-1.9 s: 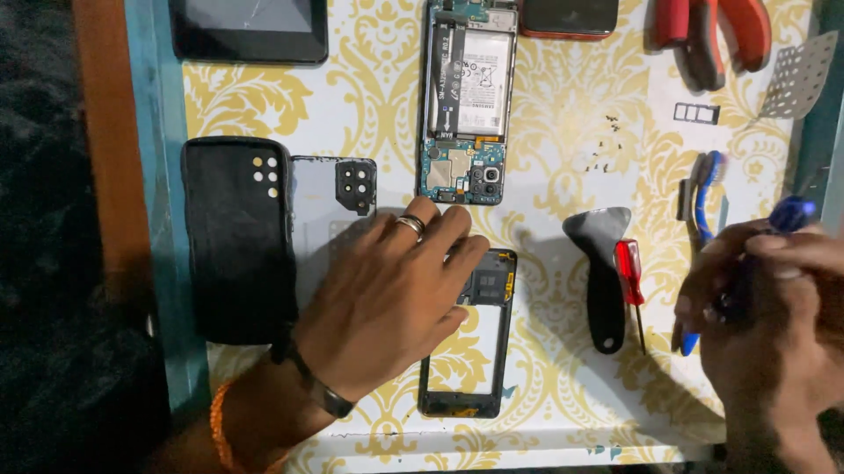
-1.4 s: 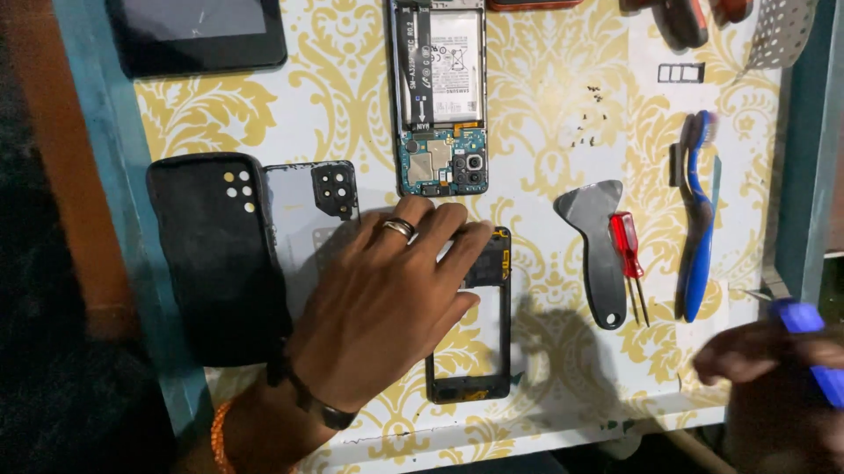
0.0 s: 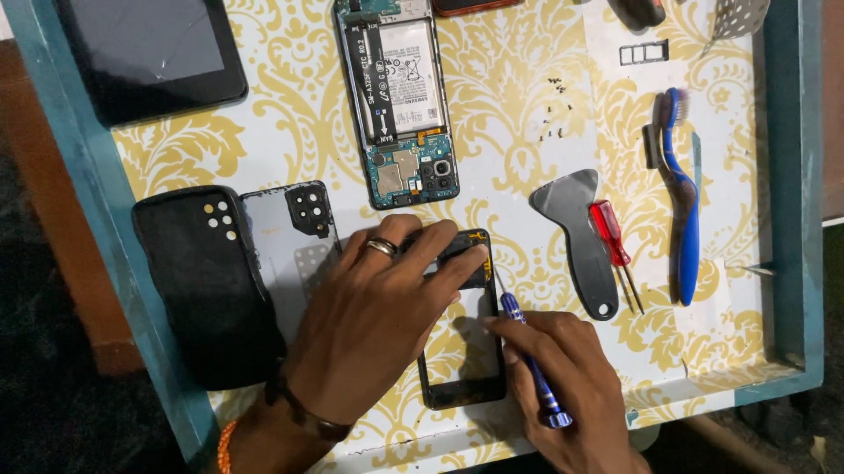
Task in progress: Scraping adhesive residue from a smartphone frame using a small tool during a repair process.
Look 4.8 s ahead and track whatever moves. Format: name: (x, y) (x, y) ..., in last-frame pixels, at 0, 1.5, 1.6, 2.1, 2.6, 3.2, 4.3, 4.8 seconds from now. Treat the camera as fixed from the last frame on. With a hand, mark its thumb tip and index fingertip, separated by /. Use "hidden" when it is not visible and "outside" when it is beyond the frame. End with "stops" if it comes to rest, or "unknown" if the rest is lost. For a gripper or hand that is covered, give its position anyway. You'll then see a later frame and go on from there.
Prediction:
blue precision screwdriver: (531, 361) (538, 411) (538, 411) (538, 420) (541, 430) (543, 432) (521, 394) (525, 398)
left hand: (434, 287)/(476, 253) (432, 295)/(480, 271) stops
right hand: (518, 355)/(493, 326) (519, 388)/(497, 384) (520, 389)/(497, 387) (522, 392)/(500, 398) (529, 408)/(512, 416) (533, 409)/(529, 431) (497, 418)/(499, 387) (511, 407)/(502, 384)

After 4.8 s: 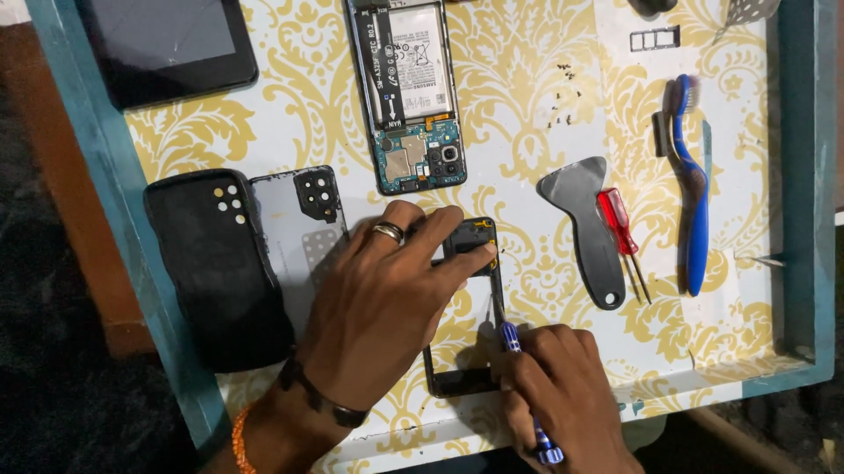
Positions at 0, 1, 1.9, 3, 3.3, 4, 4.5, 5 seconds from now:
blue precision screwdriver: (526, 387) (521, 365) (520, 352) (523, 406) (524, 397) (534, 415) (779, 384) outside
black plastic phone midframe: (463, 307) (463, 308) (459, 309) (458, 317) (457, 314) (460, 313) (472, 323) (479, 325)
left hand: (444, 273)/(486, 256) (446, 274)/(491, 256) (447, 273)/(487, 256) (435, 274)/(482, 258) (426, 281)/(482, 257) (451, 280)/(487, 263) (513, 332)/(493, 263) (523, 315)/(493, 267)
right hand: (512, 395)/(504, 373) (512, 380)/(513, 376) (514, 366)/(499, 354) (509, 403)/(498, 393) (518, 396)/(499, 393) (519, 435)/(504, 408) (741, 355)/(754, 340) outside/(822, 313)

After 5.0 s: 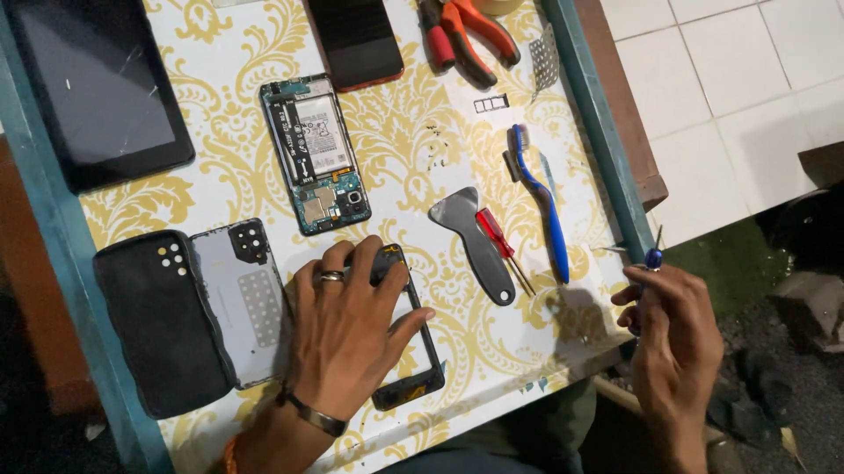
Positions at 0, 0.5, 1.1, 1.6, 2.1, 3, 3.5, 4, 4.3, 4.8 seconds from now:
blue precision screwdriver: (644, 287) (615, 276) (597, 263) stops
black plastic phone midframe: (393, 328) (388, 331) (383, 333) (379, 336) (386, 327) (368, 339) (372, 326) (380, 325) (377, 329) (322, 364)
left hand: (428, 314)/(397, 279) (428, 321)/(395, 277) (414, 307)/(393, 280) (411, 290)/(392, 286) (430, 291)/(409, 288) (376, 304)/(378, 254) (377, 287)/(383, 243) (383, 290)/(382, 244) (384, 291)/(383, 245) (338, 302)/(326, 245)
right hand: (647, 292)/(626, 272) (596, 267)/(611, 253) (583, 262)/(597, 239) (598, 258)/(610, 242) (567, 470)/(572, 473) (399, 230)/(408, 231) (404, 245)/(395, 240) (399, 246)/(403, 244) (402, 233)/(406, 248) (409, 211)/(408, 231)

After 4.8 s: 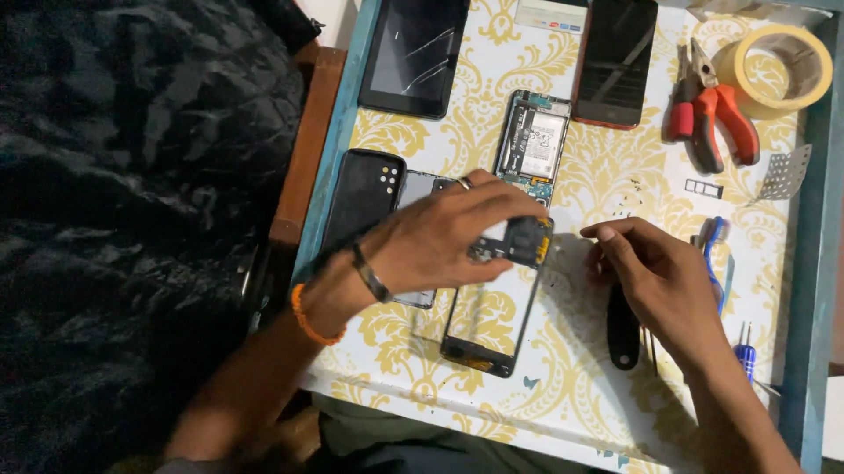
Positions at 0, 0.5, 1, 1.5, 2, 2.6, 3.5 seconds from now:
black plastic phone midframe: (498, 292) (423, 249) (368, 226) stops
opened smartphone with exposed battery and circuit board: (533, 155) (533, 155) (533, 155) (533, 155) (534, 180) (513, 302) (523, 298)
left hand: (507, 266)/(540, 214) (426, 221)/(450, 168) (379, 202)/(400, 153) (488, 203)/(462, 131) (531, 245)/(501, 150) (480, 277)/(519, 264) (507, 305)/(567, 228)
right hand: (602, 228)/(586, 246) (598, 234)/(583, 249) (590, 238)/(579, 250) (609, 229)/(596, 240) (675, 209)/(654, 217) (687, 209)/(663, 216) (665, 208)/(650, 218)

